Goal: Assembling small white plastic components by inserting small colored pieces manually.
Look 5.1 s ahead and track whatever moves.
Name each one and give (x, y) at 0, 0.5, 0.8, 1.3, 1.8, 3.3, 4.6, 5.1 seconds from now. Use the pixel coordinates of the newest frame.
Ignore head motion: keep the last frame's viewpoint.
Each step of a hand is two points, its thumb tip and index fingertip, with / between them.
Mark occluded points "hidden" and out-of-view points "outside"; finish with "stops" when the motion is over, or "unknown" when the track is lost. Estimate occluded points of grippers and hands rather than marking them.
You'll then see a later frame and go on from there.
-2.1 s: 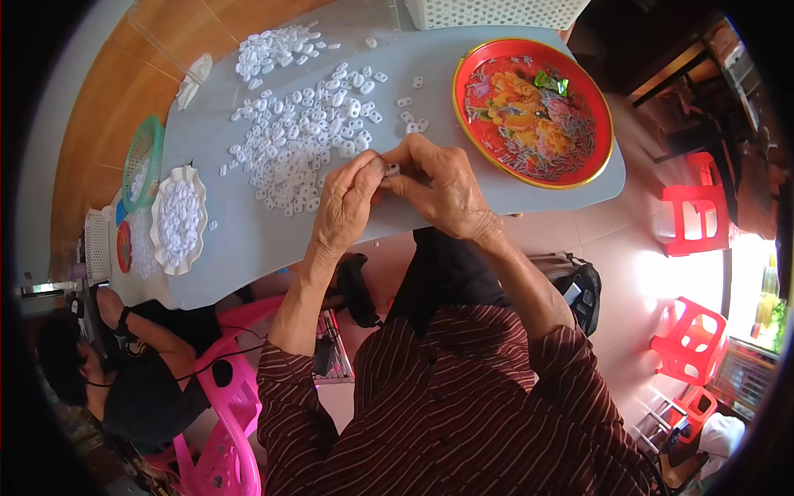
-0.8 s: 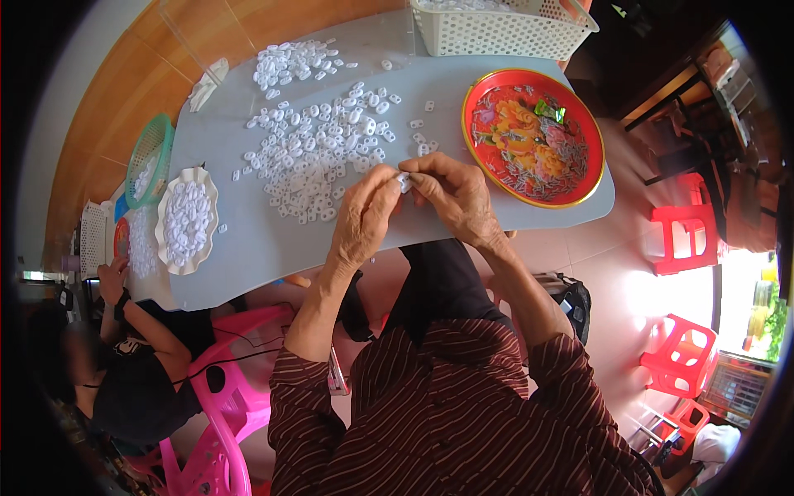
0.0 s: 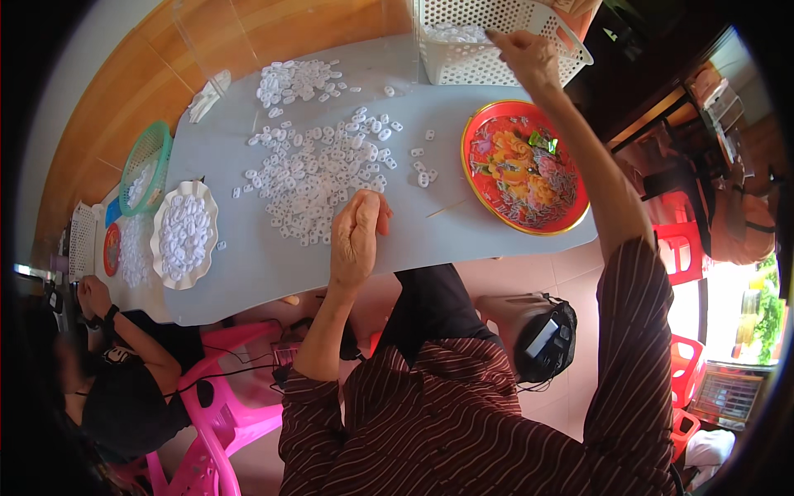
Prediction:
white plastic two-hole base: hidden hidden hidden (390, 193) (392, 194) (398, 213) stops
left hand: (369, 194)/(384, 216) (377, 200)/(386, 218) (384, 199)/(389, 214) (382, 196)/(384, 189) (376, 192)/(393, 200) (393, 211)/(397, 212) (398, 217)/(399, 216) (398, 219)/(399, 217)
right hand: (494, 38)/(499, 53) (421, 150)/(429, 153) (419, 147)/(427, 148) (405, 198)/(400, 196) (407, 196)/(402, 187) (430, 206)/(425, 198) (413, 209)/(410, 196) (404, 209)/(409, 212)

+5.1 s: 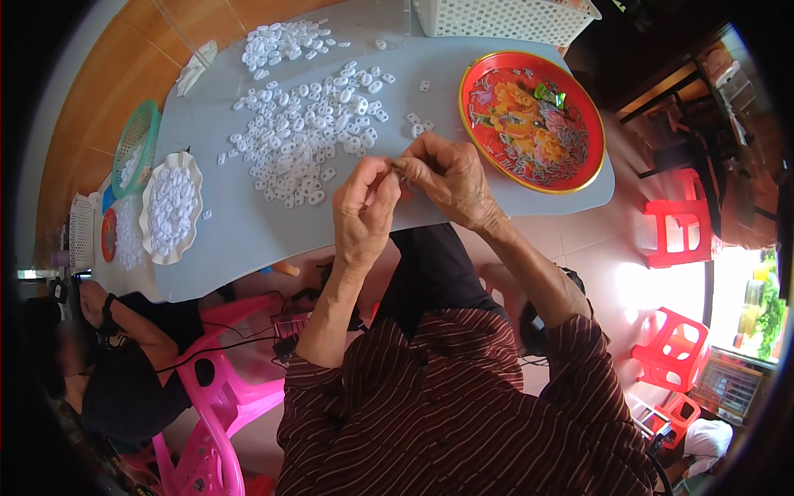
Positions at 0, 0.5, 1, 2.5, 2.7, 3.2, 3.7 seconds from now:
white plastic two-hole base: (398, 171) (398, 172) (398, 168) (417, 143) (417, 144) (423, 140) (408, 159)
white plastic oval cap: hidden hidden hidden (385, 134) (402, 146) (400, 145) (399, 140)
left hand: (395, 175)/(396, 173) (396, 177)/(398, 176) (390, 172)/(391, 168) (375, 135)/(378, 136) (393, 156)/(393, 148) (392, 142)/(403, 154) (386, 136)/(400, 150)
right hand: (401, 164)/(407, 168) (406, 163)/(408, 168) (414, 148)/(407, 161) (420, 145)/(416, 147) (423, 143)/(417, 146) (427, 147)/(421, 144) (409, 160)/(414, 134)

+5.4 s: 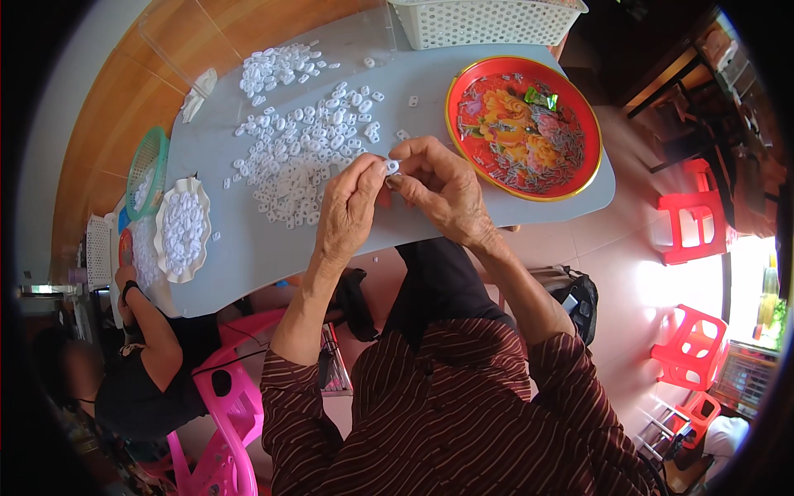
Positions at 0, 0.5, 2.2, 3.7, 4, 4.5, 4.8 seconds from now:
white plastic oval cap: (391, 166) (389, 172) (389, 185) hidden hidden hidden hidden
left hand: (381, 163)/(385, 175) (376, 168)/(378, 181) (375, 177)/(373, 188) (364, 178)/(380, 186) (367, 181)/(382, 186) (369, 178)/(383, 186) (364, 174)/(381, 183)
right hand: (399, 180)/(399, 159) (388, 193)/(392, 170) (388, 200)/(397, 183) (381, 69)/(383, 67) (332, 98)/(340, 95) (371, 105)/(377, 102) (397, 114)/(392, 112)

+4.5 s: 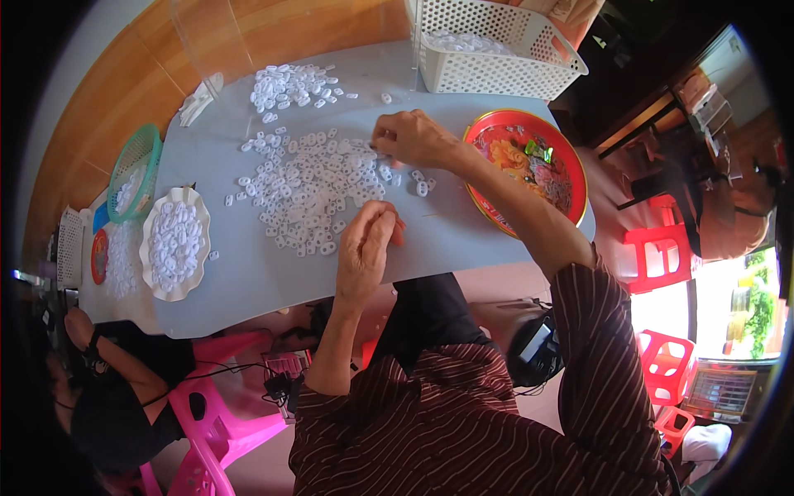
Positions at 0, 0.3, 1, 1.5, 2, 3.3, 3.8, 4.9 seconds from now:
white plastic two-hole base: hidden hidden hidden hidden (381, 195) (392, 223) stops
left hand: (387, 213)/(397, 221) (383, 209)/(395, 218) (387, 207)/(395, 217) (390, 209)/(396, 217) (383, 198)/(384, 199) (389, 225)/(391, 222) stops
right hand: (385, 140)/(389, 137) (412, 153)/(406, 150) (411, 170)/(402, 167) (398, 171)/(393, 171) (397, 193)/(390, 193) (509, 183)/(508, 185) (511, 181)/(506, 174) (512, 175)/(510, 174)

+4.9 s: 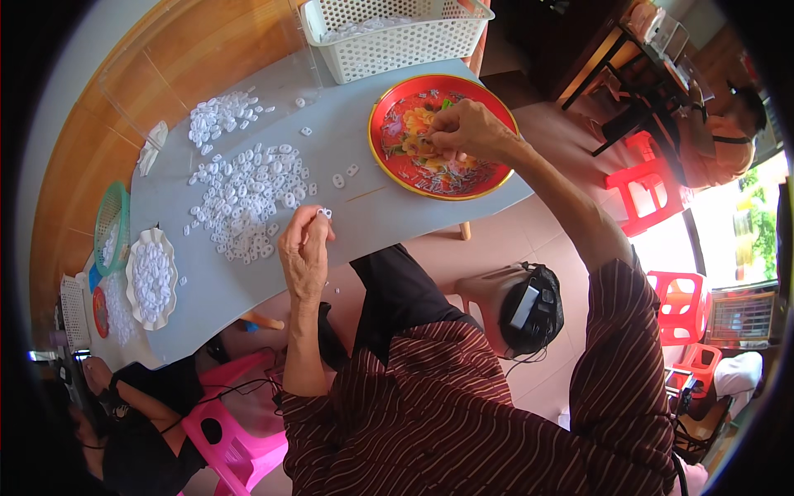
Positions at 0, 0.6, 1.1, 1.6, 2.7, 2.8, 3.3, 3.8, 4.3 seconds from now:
right hand: (435, 139)/(435, 140) (429, 150)/(426, 148) (418, 150)/(425, 145) (438, 156)/(434, 153) (438, 158)/(432, 158) (437, 157)/(431, 156) (441, 158)/(432, 158) (438, 162)/(434, 155) (398, 171)/(391, 163)

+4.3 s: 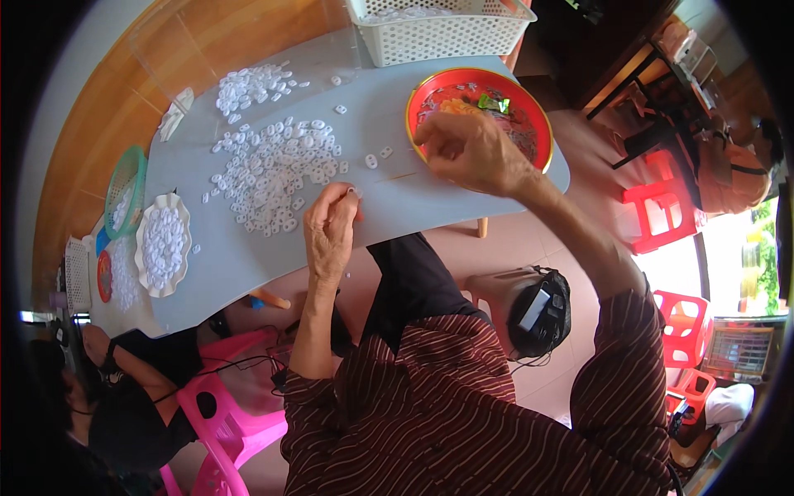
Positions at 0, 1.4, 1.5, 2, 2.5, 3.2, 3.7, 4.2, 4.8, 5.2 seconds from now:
white plastic two-hole base: (355, 192) (360, 199) (359, 200) (364, 199) (362, 200) (360, 199) (359, 197) (373, 205) (373, 202) (377, 191)
small metal pin: (419, 145) (362, 194) (361, 195) (363, 195) (363, 197) (359, 197) hidden hidden hidden hidden
left hand: (349, 195)/(352, 195) (360, 203)/(359, 210) (359, 204)/(358, 209) (361, 203)/(361, 210) (357, 199)/(362, 205) (358, 201)/(361, 206) (359, 198)/(362, 202) (362, 167)/(372, 149) (384, 160)/(389, 151) (373, 155)/(369, 156)
right hand: (438, 158)/(433, 148) (368, 194)/(361, 175) (366, 195)/(360, 175) (364, 193)/(368, 195) (368, 185)/(367, 192) (365, 189)/(364, 194) (366, 191)/(368, 197) (374, 211)/(374, 209) (372, 209)/(371, 205) (376, 195)/(374, 192)

